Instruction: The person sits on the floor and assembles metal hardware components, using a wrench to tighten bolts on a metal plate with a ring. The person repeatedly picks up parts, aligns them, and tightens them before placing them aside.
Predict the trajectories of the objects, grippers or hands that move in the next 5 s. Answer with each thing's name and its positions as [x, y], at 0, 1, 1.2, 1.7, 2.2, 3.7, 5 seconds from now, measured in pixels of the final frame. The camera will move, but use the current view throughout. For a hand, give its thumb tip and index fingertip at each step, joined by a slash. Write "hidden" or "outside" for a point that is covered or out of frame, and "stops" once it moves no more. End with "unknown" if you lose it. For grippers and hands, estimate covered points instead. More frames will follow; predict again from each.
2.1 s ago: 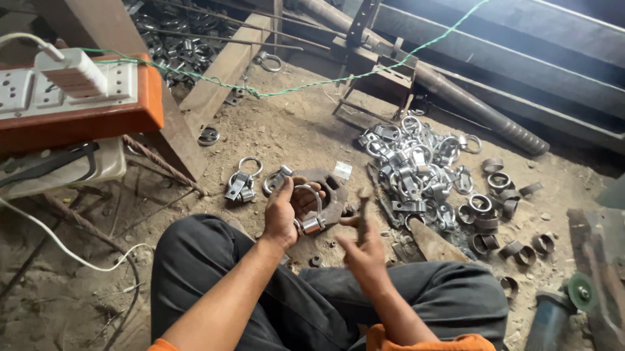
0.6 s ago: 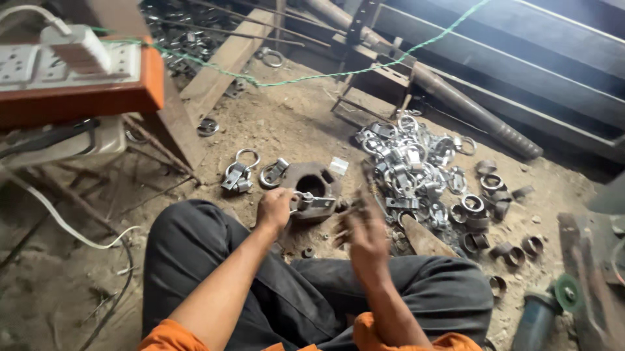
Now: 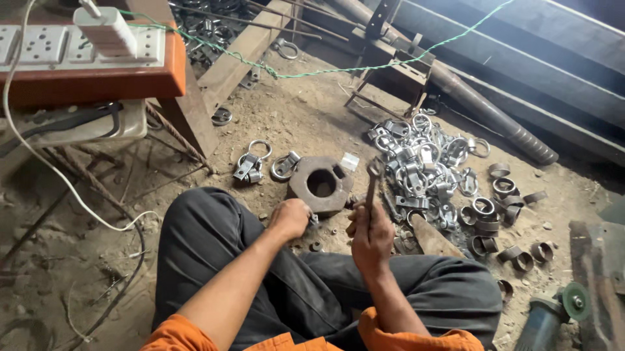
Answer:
U-shaped steel shackle ring: [309, 216] [298, 201] stops
dark steel wrench: [372, 190] [314, 211] [354, 191] [319, 204] [343, 189] [327, 197] [342, 188]
left hand: [306, 210]/[305, 214] [295, 211]/[291, 214] [295, 215]/[294, 216] [293, 214]/[290, 216] [286, 217]/[287, 216] [291, 216]/[289, 214] [290, 208]/[290, 205]
right hand: [360, 209]/[354, 211] [325, 219]/[326, 222] [345, 209]/[340, 207] [326, 215]/[330, 223] [334, 215]/[330, 214] [322, 215]/[325, 216] [337, 208]/[333, 211]

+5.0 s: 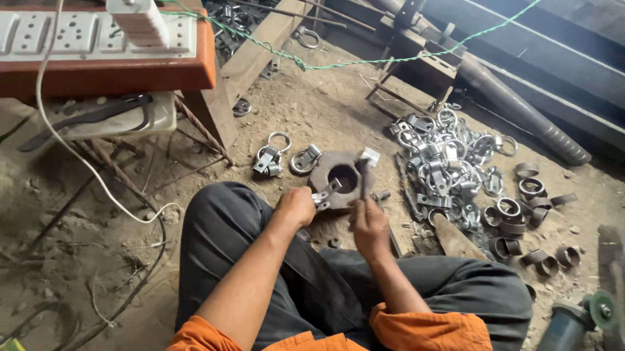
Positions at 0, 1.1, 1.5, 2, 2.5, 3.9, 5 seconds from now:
U-shaped steel shackle ring: [317, 199] [357, 192] [353, 189] [351, 191] [351, 186] [338, 180] [329, 180]
dark steel wrench: [363, 185] [323, 223] [323, 234] stops
metal-handled hammer: [390, 229] [390, 229] [390, 229] [390, 229] hidden [379, 216] [398, 171]
left hand: [307, 203]/[307, 200] [338, 178]/[347, 183] [334, 175]/[344, 178] [342, 184]/[345, 180] [338, 183]/[341, 182] [334, 176]/[341, 173] [324, 180]/[325, 178]
right hand: [357, 204]/[352, 207] [336, 231]/[341, 223] [369, 200]/[361, 191] [362, 193]/[354, 193] [365, 191]/[356, 184] [390, 220]/[388, 223] [401, 184]/[406, 180]

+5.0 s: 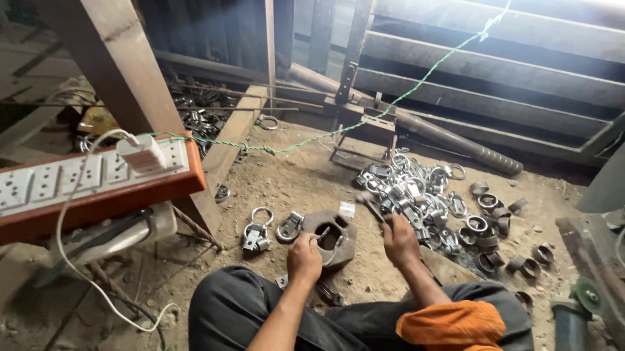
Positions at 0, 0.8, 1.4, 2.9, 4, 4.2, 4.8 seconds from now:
U-shaped steel shackle ring: [318, 237] [335, 229] [338, 226] [332, 233] [334, 233] [333, 229] [352, 239]
metal-handled hammer: [376, 213] [432, 218] [398, 205] [419, 251] [501, 224] [415, 231] [452, 230]
left hand: [314, 238]/[315, 236] [330, 229]/[327, 230] [335, 225]/[333, 224] [327, 236]/[325, 233] [327, 237]/[325, 234] [330, 235]/[327, 231] [340, 231]/[343, 233]
right hand: [382, 223]/[385, 219] [374, 248]/[368, 255] [359, 250]/[356, 257] [403, 241]/[389, 251] [449, 249]/[434, 252] [387, 256]/[382, 268] [377, 244]/[373, 246]

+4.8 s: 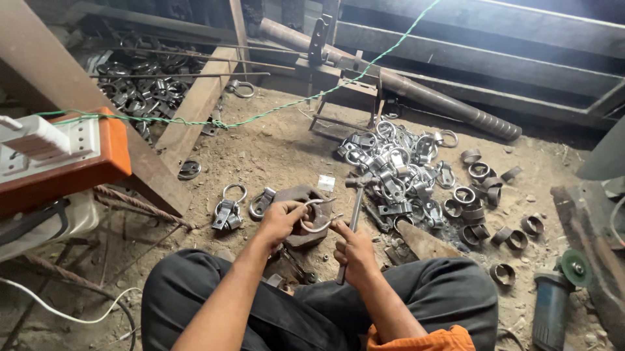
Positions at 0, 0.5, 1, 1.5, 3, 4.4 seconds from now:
U-shaped steel shackle ring: [315, 216] [325, 225] [303, 212] [302, 213] [295, 204] [253, 175]
metal-handled hammer: [354, 216] [360, 220] [362, 203] [356, 204] [349, 235] [359, 253]
left hand: [304, 208]/[308, 210] [317, 221]/[316, 217] [289, 211]/[287, 221] [290, 212]/[289, 218] [291, 204]/[298, 206] [257, 187]/[259, 182]
right hand: [339, 221]/[336, 223] [345, 219]/[345, 222] [358, 217]/[347, 225] [351, 226]/[343, 234] [349, 246]/[359, 245] [262, 266]/[263, 261]

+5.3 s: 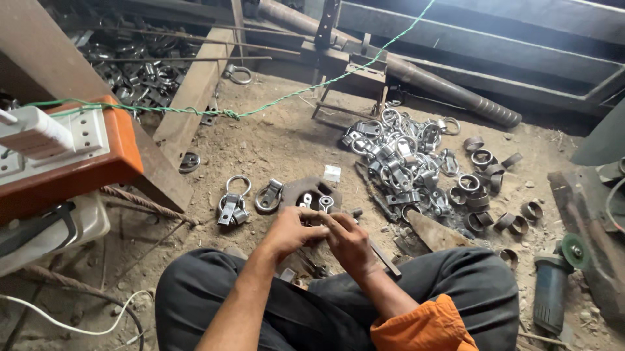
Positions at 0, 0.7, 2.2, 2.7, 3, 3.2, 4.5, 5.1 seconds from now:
U-shaped steel shackle ring: [306, 203] [303, 206] [324, 214] [329, 214] [330, 224] [328, 226] hidden hidden
folded steel plate bracket: [325, 205] [324, 199] [340, 206] [338, 205] [327, 199] [324, 202] [325, 225] [325, 224]
metal-handled hammer: [379, 252] [360, 230] hidden hidden [361, 232] [362, 232] [356, 230] [351, 229]
left hand: [326, 230]/[328, 222] [320, 217]/[320, 206] [335, 225]/[338, 214] [339, 227]/[347, 223] [328, 215]/[336, 214] [321, 213]/[331, 216] [325, 243]/[315, 252] [320, 248]/[314, 253]
right hand: [327, 229]/[323, 210] [364, 241]/[371, 229] [342, 224]/[343, 211] [342, 224]/[338, 214] [361, 221]/[360, 217] [357, 237]/[365, 225] [361, 244]/[350, 242] [358, 243]/[352, 249]

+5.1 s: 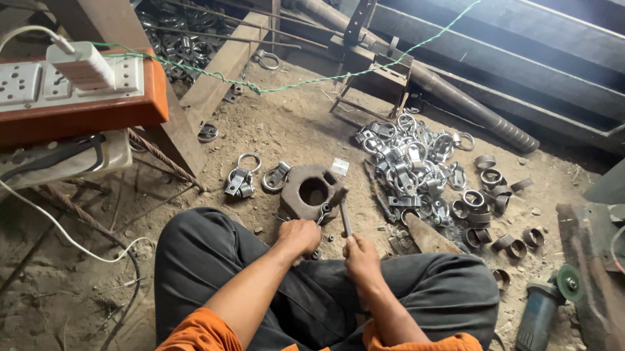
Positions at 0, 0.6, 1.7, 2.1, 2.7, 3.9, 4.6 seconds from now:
U-shaped steel shackle ring: hidden hidden [338, 230] [334, 214] [355, 221] [347, 221] [328, 213]
folded steel plate bracket: [323, 213] [322, 211] [321, 191] [309, 182] [337, 196] [338, 205] [317, 185]
metal-handled hammer: [346, 218] [365, 215] [368, 224] [332, 254] stops
left hand: [314, 234]/[308, 238] [319, 226]/[312, 235] [324, 201]/[324, 218] [315, 190]/[320, 206] [337, 214]/[331, 222] [328, 194]/[342, 207] [314, 192]/[321, 190]
right hand: [351, 234]/[344, 239] [362, 232]/[356, 233] [356, 232]/[355, 235] [346, 228]/[345, 214] [346, 228]/[358, 210] [338, 232]/[344, 207] [349, 219]/[349, 206]

